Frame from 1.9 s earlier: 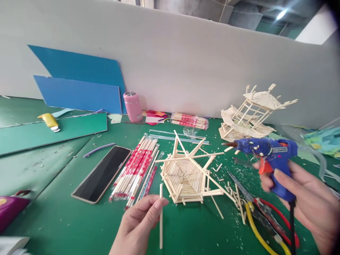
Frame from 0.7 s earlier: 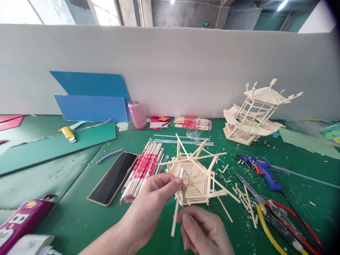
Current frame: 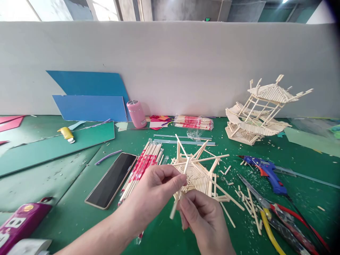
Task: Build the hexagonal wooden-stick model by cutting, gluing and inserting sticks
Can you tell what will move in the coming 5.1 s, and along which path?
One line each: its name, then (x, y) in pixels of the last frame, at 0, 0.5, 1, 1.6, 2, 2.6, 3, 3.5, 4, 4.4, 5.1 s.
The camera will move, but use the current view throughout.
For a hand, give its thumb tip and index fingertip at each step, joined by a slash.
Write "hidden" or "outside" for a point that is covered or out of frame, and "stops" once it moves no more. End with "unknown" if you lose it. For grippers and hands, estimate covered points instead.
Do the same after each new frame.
left hand: (188, 174)/(184, 189) (183, 175)/(173, 187) (187, 176)/(176, 184) (187, 176)/(176, 184) (187, 177)/(177, 184) (189, 177)/(181, 187) (191, 175)/(182, 189) (167, 164)/(170, 171) (178, 163)/(182, 170) (179, 164)/(182, 172) (180, 166)/(184, 172)
right hand: (184, 197)/(181, 217) (198, 196)/(190, 202) (196, 191)/(186, 188) (193, 191)/(183, 185) (190, 193)/(180, 187) (189, 195)/(179, 187) (191, 193)/(181, 188) (192, 189)/(183, 185) (189, 175)/(182, 180) (188, 172)/(183, 183) (187, 171)/(183, 183)

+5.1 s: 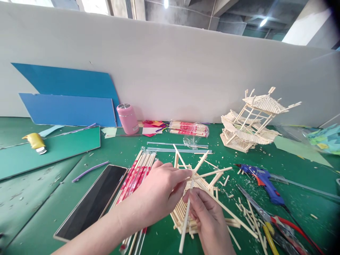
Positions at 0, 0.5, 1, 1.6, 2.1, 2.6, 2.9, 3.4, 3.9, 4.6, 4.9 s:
left hand: (182, 185)/(187, 192) (180, 184)/(186, 193) (181, 183)/(186, 192) (183, 184)/(192, 187) (181, 185)/(186, 193) (182, 183)/(188, 192) (181, 184)/(189, 190) (172, 190)/(178, 177) outside/(184, 233) (183, 244)/(193, 230) (183, 243)/(193, 231)
right hand: (192, 192)/(186, 206) (192, 192)/(186, 206) (192, 192)/(187, 207) (192, 191)/(187, 205) (192, 192)/(184, 204) (190, 192)/(189, 208) (190, 192)/(188, 208) (199, 206)/(185, 203) (196, 234)/(187, 214) (189, 233)/(182, 219) (189, 233)/(181, 219)

